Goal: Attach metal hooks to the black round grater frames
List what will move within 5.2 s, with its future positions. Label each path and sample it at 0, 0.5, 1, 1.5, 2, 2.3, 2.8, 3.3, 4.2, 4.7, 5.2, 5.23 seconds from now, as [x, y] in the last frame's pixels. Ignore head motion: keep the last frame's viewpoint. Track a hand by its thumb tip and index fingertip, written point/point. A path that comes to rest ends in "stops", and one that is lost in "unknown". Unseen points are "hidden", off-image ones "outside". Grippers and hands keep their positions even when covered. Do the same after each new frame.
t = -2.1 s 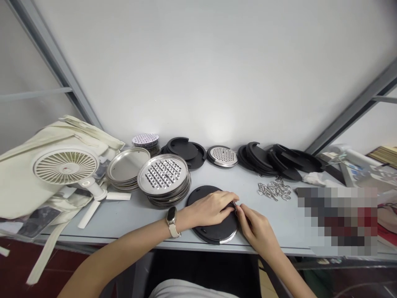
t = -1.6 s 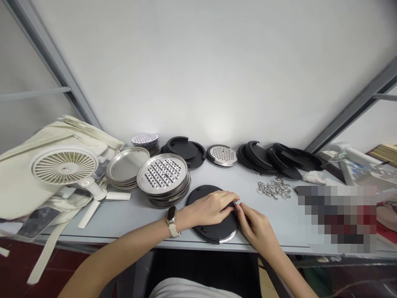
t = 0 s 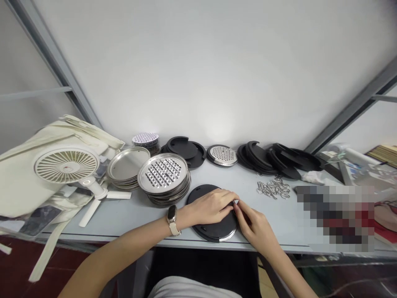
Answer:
right hand: [236, 209]/[235, 213] [238, 209]/[240, 217] [236, 209]/[236, 215] [237, 210]/[236, 215] [239, 209]/[238, 215] [237, 209]/[236, 214] [235, 210]/[240, 217] [236, 209]/[237, 215] [237, 210]/[237, 216] [239, 209]/[241, 219] [236, 210]/[236, 217] [236, 210]/[236, 217]

